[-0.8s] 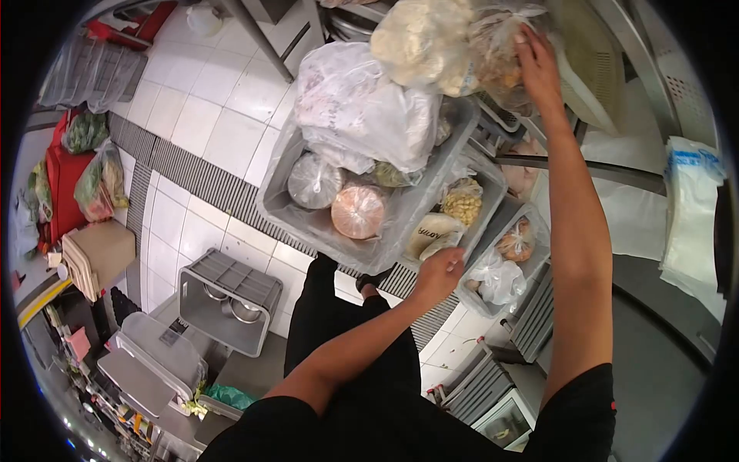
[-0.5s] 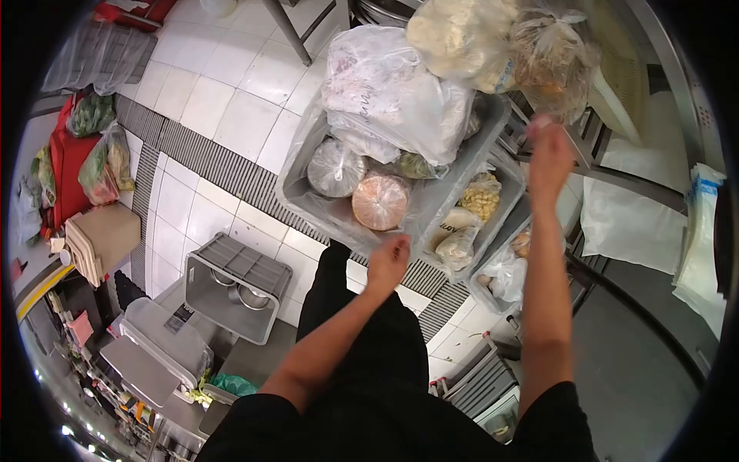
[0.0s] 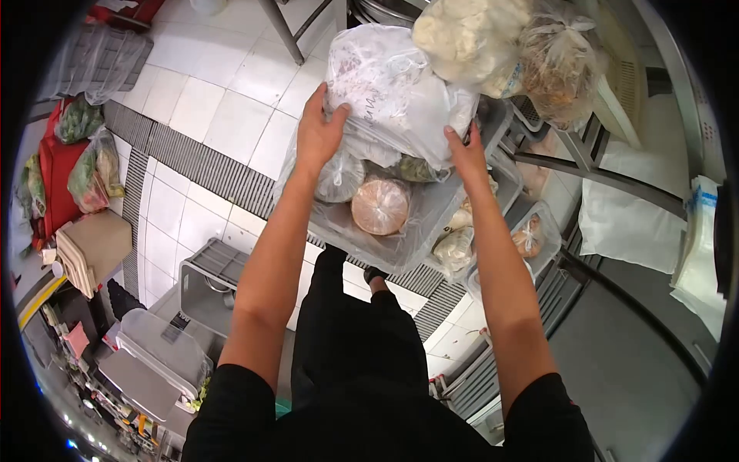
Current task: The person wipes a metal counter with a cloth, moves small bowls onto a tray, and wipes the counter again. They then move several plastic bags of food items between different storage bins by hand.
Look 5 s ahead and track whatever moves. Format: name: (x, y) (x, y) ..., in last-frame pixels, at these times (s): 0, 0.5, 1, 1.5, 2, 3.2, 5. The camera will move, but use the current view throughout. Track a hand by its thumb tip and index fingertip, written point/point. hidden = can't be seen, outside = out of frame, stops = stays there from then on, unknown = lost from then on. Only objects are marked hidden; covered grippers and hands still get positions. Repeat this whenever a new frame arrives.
grey round tub in clear plastic bag: (341, 177) (339, 167) (338, 176) (322, 193) (385, 334) outside hidden
orange round tub in clear plastic bag: (380, 206) (379, 204) (382, 206) (431, 256) (485, 413) outside hidden
left hand: (337, 106)/(322, 91) (341, 180)/(334, 165) (334, 184)/(327, 183) (286, 219)/(293, 211) (326, 313)/(333, 299) outside (409, 450)/(406, 446)
right hand: (453, 127)/(473, 120) (375, 214)/(386, 206) (381, 213)/(388, 209) (446, 285)/(447, 270) (481, 428)/(488, 418) outside outside/(387, 461)

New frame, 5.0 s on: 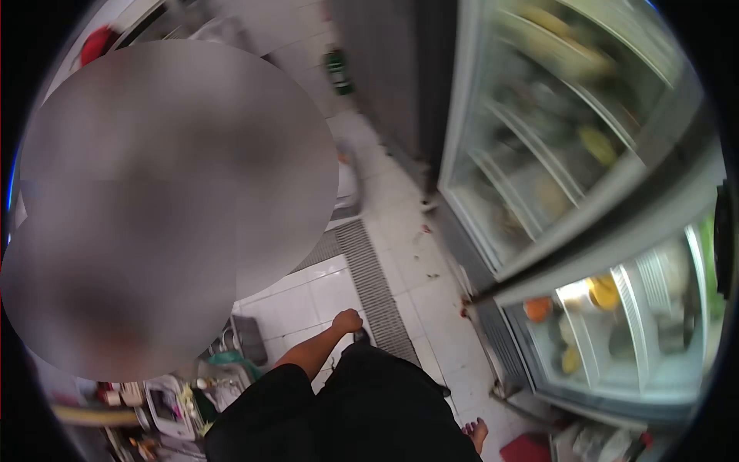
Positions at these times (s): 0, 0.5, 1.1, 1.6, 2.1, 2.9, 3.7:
left hand: (359, 322)/(355, 322) (292, 280)/(296, 284) (222, 270)/(226, 273) (208, 262)/(211, 264) (193, 214)/(196, 217) (180, 144)/(176, 141) (183, 146)/(182, 136)
right hand: (479, 423)/(477, 423) (407, 284)/(408, 284) (311, 161)/(312, 165) (246, 172)/(249, 175) (236, 185)/(239, 187) (200, 140)/(208, 135) (190, 135)/(190, 134)

